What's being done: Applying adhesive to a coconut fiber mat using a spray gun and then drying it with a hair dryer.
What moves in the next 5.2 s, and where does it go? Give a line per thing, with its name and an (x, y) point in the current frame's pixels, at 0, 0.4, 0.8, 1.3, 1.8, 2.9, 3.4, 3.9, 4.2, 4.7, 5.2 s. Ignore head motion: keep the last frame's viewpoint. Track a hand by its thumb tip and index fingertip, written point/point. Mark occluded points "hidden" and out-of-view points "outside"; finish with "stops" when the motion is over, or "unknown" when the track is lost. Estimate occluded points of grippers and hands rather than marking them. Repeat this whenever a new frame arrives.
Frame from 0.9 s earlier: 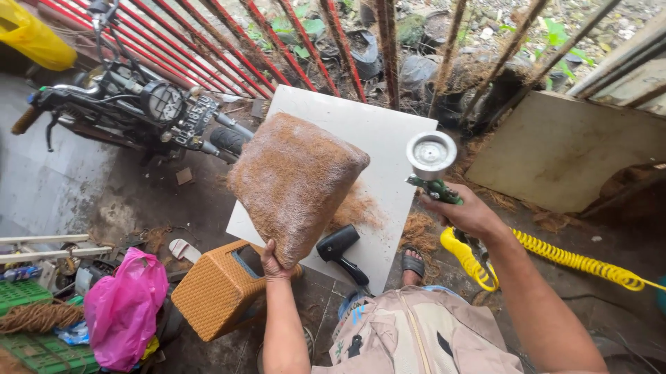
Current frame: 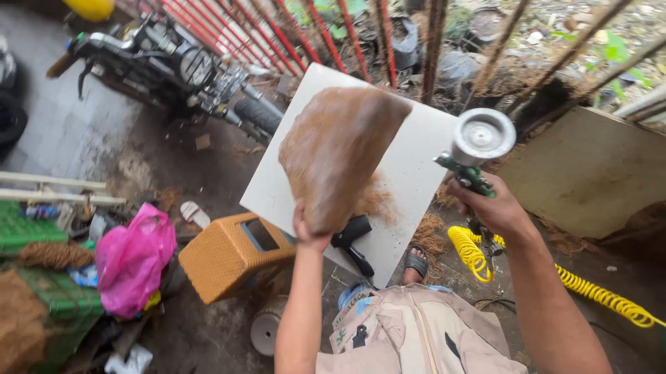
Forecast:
brown coconut fiber mat: (338, 154) (331, 126) (337, 126) (340, 124) (354, 99) (356, 103) (359, 105) (356, 112) (350, 113) (342, 126) (332, 121)
green spray gun with metal cup: (473, 166) (459, 193) (444, 201) (470, 192) (466, 190) (493, 157) (490, 142) (495, 142) (468, 135) (481, 122) (470, 145)
left hand: (312, 189)/(324, 181) (331, 164)/(339, 169) (358, 151)/(357, 160) (368, 157)/(328, 169) (370, 157)/(323, 139) (333, 148)/(340, 120) (333, 146)/(344, 123) (328, 164)/(307, 129) (325, 169)/(303, 133) (318, 176)/(311, 150) (304, 170)/(315, 159)
right hand: (446, 185)/(449, 189) (435, 210)/(437, 213) (426, 215)/(433, 224) (445, 204)/(448, 214) (440, 201)/(443, 206) (461, 170)/(470, 183) (458, 158)/(469, 173) (466, 159)/(472, 172) (445, 159)/(452, 167) (461, 146)/(469, 156) (458, 174)/(463, 175)

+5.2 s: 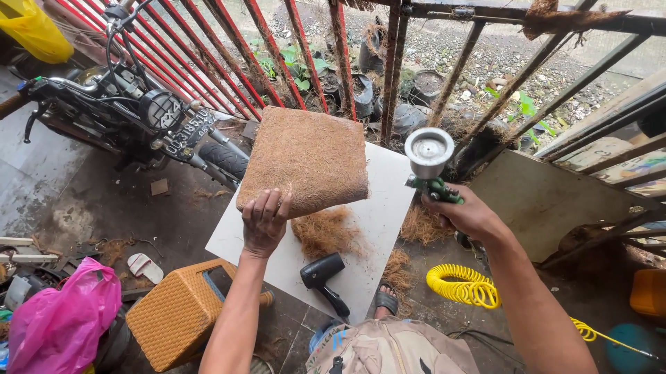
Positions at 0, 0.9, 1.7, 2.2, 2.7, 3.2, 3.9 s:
brown coconut fiber mat: (307, 161) (311, 186) (342, 201) (338, 201) (287, 202) (220, 212) (204, 195)
green spray gun with metal cup: (432, 179) (473, 74) outside outside hidden hidden hidden
black hair dryer: (323, 276) (323, 276) (323, 276) (323, 276) (323, 276) (306, 273) (280, 282)
left hand: (281, 208)/(292, 196) (298, 247)/(256, 223) (314, 266)/(287, 245) (309, 263)/(285, 242) (266, 270)/(257, 254) (217, 262)/(221, 253) (187, 251)/(192, 235)
right hand: (425, 204)/(429, 205) (449, 97)/(454, 99) outside outside (423, 91)/(428, 89) (327, 307)/(337, 287) (322, 316)/(331, 308)

